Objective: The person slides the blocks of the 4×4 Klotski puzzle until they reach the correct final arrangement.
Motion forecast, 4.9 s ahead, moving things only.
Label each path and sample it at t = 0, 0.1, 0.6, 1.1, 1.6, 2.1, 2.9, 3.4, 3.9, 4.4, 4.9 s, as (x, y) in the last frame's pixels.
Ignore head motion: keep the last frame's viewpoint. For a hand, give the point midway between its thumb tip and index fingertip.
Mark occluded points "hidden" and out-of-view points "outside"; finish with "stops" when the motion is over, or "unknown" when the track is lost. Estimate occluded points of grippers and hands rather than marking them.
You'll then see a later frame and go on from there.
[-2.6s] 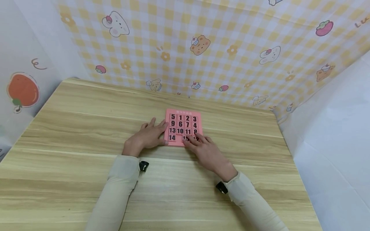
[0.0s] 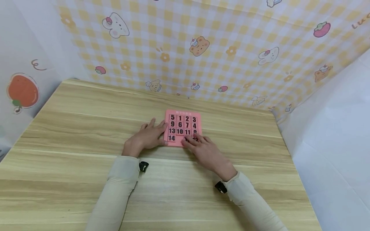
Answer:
pink number 14 tile: (172, 138) (172, 138) (172, 138) (172, 138) (172, 138) (173, 138) (175, 138) (177, 139) stops
right hand: (184, 146) (183, 146) (177, 146) (172, 146) (172, 145) (174, 145) (175, 146) (177, 146) stops

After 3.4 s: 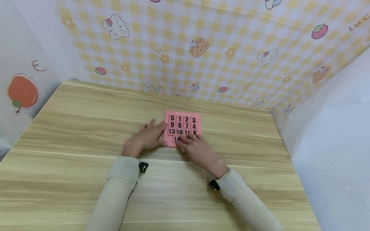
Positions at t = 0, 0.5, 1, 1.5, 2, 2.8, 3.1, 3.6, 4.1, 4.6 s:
right hand: (176, 147) (177, 147) (179, 147) (179, 147) (178, 147) (173, 137) stops

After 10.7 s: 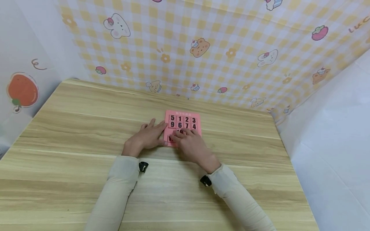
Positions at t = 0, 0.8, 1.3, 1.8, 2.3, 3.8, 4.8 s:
right hand: (171, 140) (171, 131) stops

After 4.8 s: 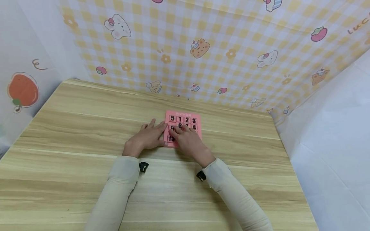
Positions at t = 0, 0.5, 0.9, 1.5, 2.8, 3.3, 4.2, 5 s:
right hand: (169, 135) (169, 137) (170, 136) (169, 136) (170, 137) (174, 130) (171, 124) (171, 125)

